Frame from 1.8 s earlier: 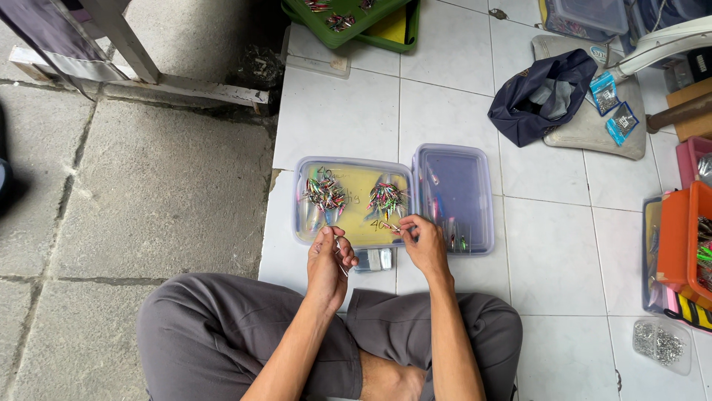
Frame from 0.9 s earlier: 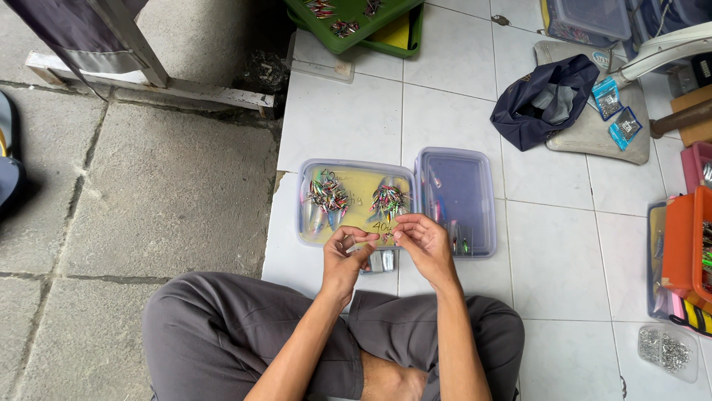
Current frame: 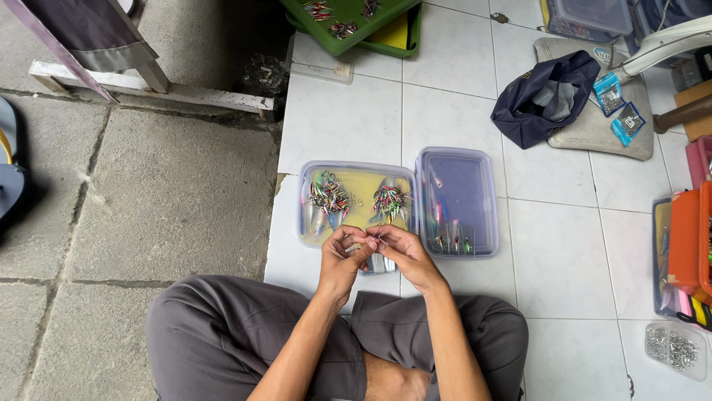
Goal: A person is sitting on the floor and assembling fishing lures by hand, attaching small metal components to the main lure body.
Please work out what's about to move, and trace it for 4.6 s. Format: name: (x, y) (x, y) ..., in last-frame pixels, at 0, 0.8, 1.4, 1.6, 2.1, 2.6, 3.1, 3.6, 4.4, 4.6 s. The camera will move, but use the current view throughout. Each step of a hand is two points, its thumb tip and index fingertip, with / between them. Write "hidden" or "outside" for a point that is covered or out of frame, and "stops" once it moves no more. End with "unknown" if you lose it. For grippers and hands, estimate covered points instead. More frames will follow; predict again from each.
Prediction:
right hand: (376, 243)/(368, 230) (385, 245)/(384, 235) (385, 247)/(385, 238) (382, 250)/(383, 237) (383, 246)/(387, 232) (377, 254)/(381, 242) (377, 249)/(380, 241) (382, 247)/(386, 240) stops

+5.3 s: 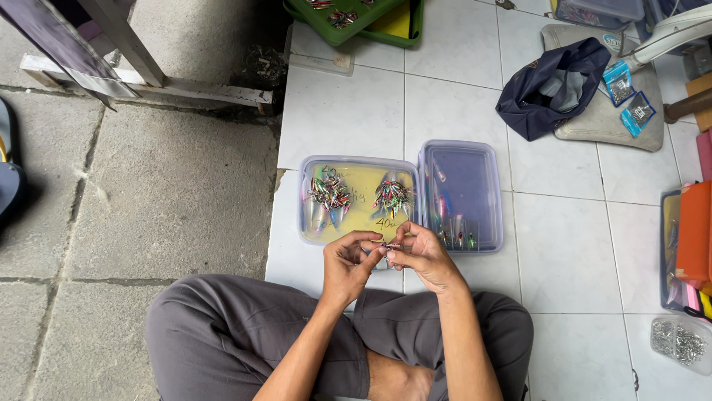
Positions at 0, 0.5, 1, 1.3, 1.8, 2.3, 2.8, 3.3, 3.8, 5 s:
left hand: (385, 252)/(381, 239) (384, 248)/(381, 238) (385, 250)/(379, 238) (384, 250)/(378, 237) (386, 254)/(385, 241) (386, 257)/(388, 239) (389, 260)/(390, 240) (389, 258)/(380, 230) (387, 256)/(369, 229) (378, 247)/(347, 223)

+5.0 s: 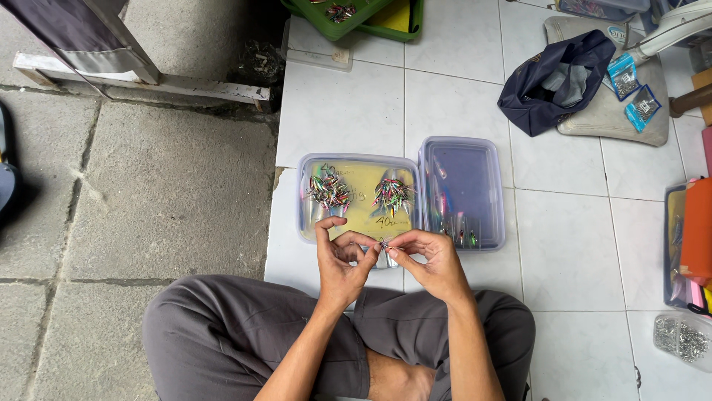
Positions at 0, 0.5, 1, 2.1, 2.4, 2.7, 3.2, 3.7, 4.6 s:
small pink-wrapped fishing hook: (383, 245) (379, 243) (377, 245) (400, 223) hidden hidden hidden hidden hidden
small red-wrapped fishing hook: hidden hidden hidden hidden hidden hidden (391, 229) (382, 241) (373, 235)
left hand: (377, 247)/(346, 223) (373, 246)/(339, 228) (373, 247)/(341, 232) (328, 221)/(337, 221) (320, 220)/(339, 221) (326, 223)/(337, 222) (363, 232)/(351, 214) (381, 244)/(369, 220) (375, 241)/(359, 219)
right hand: (388, 254)/(388, 245) (380, 256)/(382, 247) (385, 250)/(380, 250) (405, 220)/(405, 217) (394, 211)/(398, 214) (398, 212)/(399, 216) (394, 225)/(390, 219) (387, 238)/(373, 227) (377, 241)/(376, 234)

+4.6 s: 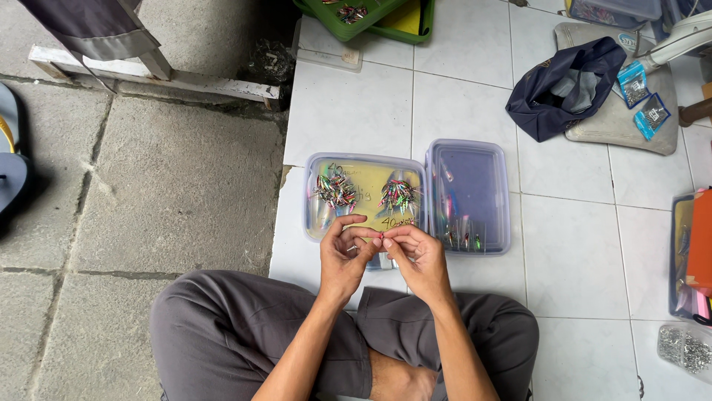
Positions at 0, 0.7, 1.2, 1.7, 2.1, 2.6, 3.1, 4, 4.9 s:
small red-wrapped fishing hook: (380, 236) (382, 250) hidden hidden hidden hidden hidden hidden (363, 269)
left hand: (382, 242)/(367, 220) (330, 216)/(344, 214) (325, 220)/(337, 229) (326, 223)/(336, 232) (327, 223)/(336, 234) (327, 220)/(331, 225) (321, 217)/(329, 217) (326, 218)/(339, 228) (307, 218)/(321, 222)
right hand: (384, 242)/(383, 235) (388, 245)/(384, 243) (362, 264)/(351, 259) (364, 264)/(349, 264) (365, 262)/(349, 264) (365, 260)/(352, 261) (366, 265)/(345, 253) (366, 279)/(342, 256) (369, 265)/(371, 256)

